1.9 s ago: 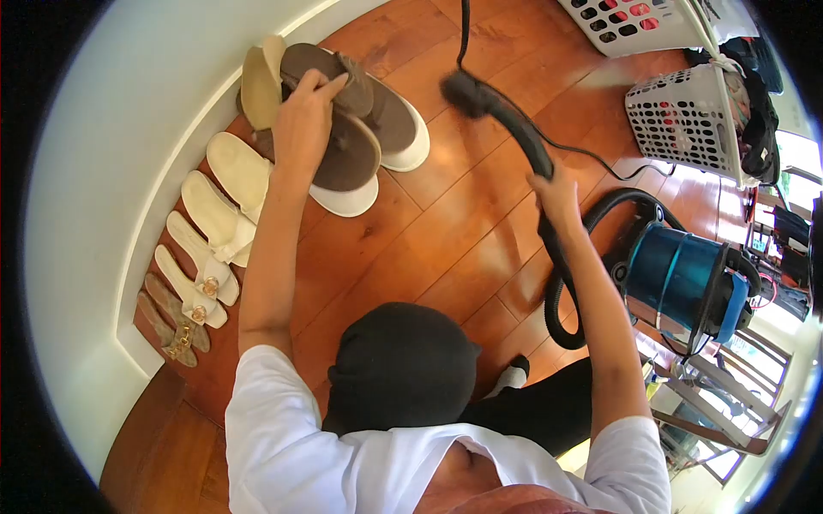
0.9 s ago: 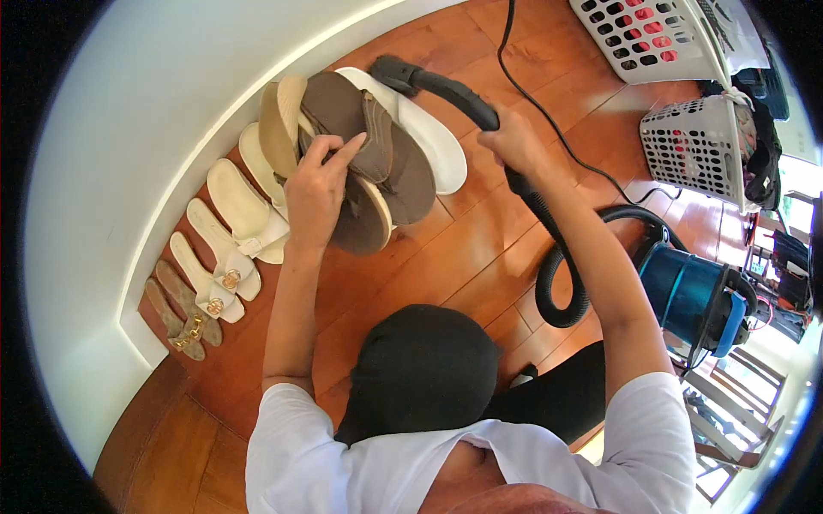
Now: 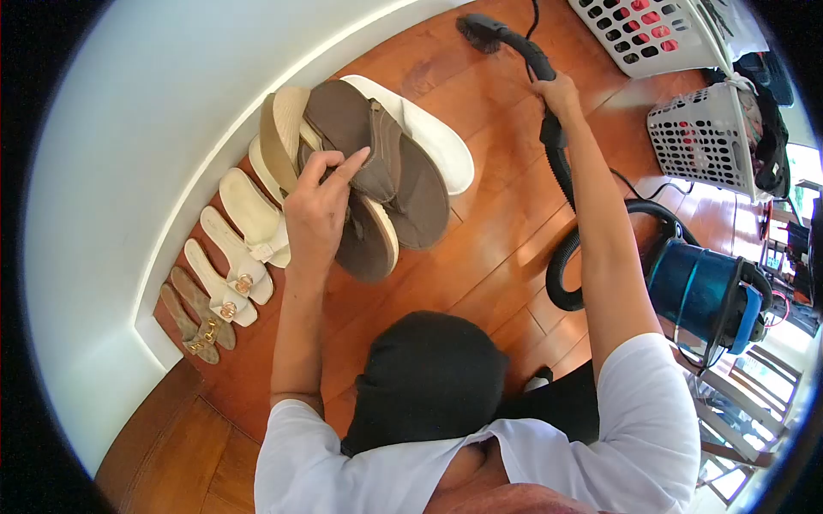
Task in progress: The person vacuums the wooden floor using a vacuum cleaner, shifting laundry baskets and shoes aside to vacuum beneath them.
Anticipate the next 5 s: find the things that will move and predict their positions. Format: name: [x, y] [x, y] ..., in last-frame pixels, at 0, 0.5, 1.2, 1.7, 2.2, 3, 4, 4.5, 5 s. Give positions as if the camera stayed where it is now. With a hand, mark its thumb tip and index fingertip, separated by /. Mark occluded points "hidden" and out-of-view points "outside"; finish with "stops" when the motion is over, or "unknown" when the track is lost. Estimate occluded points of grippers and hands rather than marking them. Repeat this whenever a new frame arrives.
black vacuum hose with brush nozzle: [522, 45] [582, 112] [576, 174] [570, 176] [568, 181] [419, 97] [358, 133] [394, 98] [432, 127]
brown flip-flops with tan insole: [358, 173] [423, 94] [469, 66] stops
pair of white closed-toe slippers: [431, 141] [431, 141] [431, 141] [431, 141] [380, 159] [217, 239] [220, 266] [223, 258] [227, 257]
left hand: [343, 183]/[364, 150] [423, 79]/[444, 60] [481, 62]/[488, 41] [469, 82]/[486, 55] [399, 173]/[388, 146] [209, 233]/[202, 233] [224, 257]/[214, 250] [219, 257]/[206, 251] [216, 258]/[204, 256]
right hand: [534, 87]/[539, 85] [596, 160]/[600, 159] [592, 228]/[595, 217] [583, 221]/[595, 210] [575, 229]/[582, 218] [444, 144]/[454, 125] [395, 173]/[396, 148] [423, 132]/[433, 113] [454, 170]/[464, 154]

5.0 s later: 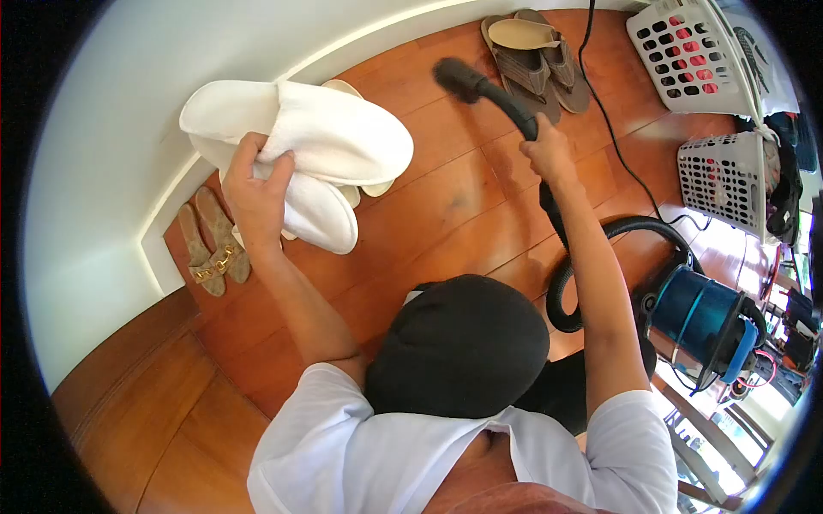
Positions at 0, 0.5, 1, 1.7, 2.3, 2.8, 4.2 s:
black vacuum hose with brush nozzle: [507, 103] [552, 153] [517, 233] [512, 234] [422, 165] [422, 131] [414, 176]
pair of white closed-toe slippers: [306, 152] [321, 146] [461, 101] stops
pair of cream buckle sandals: [360, 188] [360, 188] [360, 188] [319, 167] [229, 171] [194, 208] [187, 220]
left hand: [288, 153]/[274, 149] [308, 146]/[296, 138] [482, 109]/[482, 86] [372, 166]/[342, 142] [305, 160]/[286, 148] [243, 195]/[235, 189] [212, 211]/[203, 207]
right hand: [519, 144]/[529, 134] [562, 201]/[567, 184] [551, 272]/[553, 253] [545, 274]/[548, 255] [446, 207]/[459, 188] [447, 173]/[453, 153] [434, 223]/[439, 196]

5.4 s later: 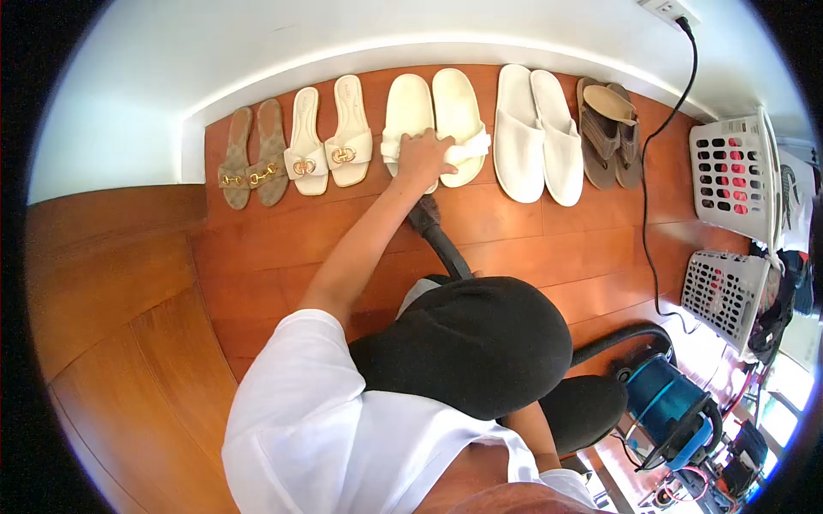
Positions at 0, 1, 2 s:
black vacuum hose with brush nozzle: [446, 251] [418, 253] [361, 120]
pair of white slides with gold emblems: [328, 137] [312, 138] [240, 187]
left hand: [452, 169]/[454, 141] [322, 163]/[307, 149] [255, 221]/[241, 212]
right hand: [482, 301]/[497, 282] [442, 283]/[453, 259] [377, 155]/[389, 143]

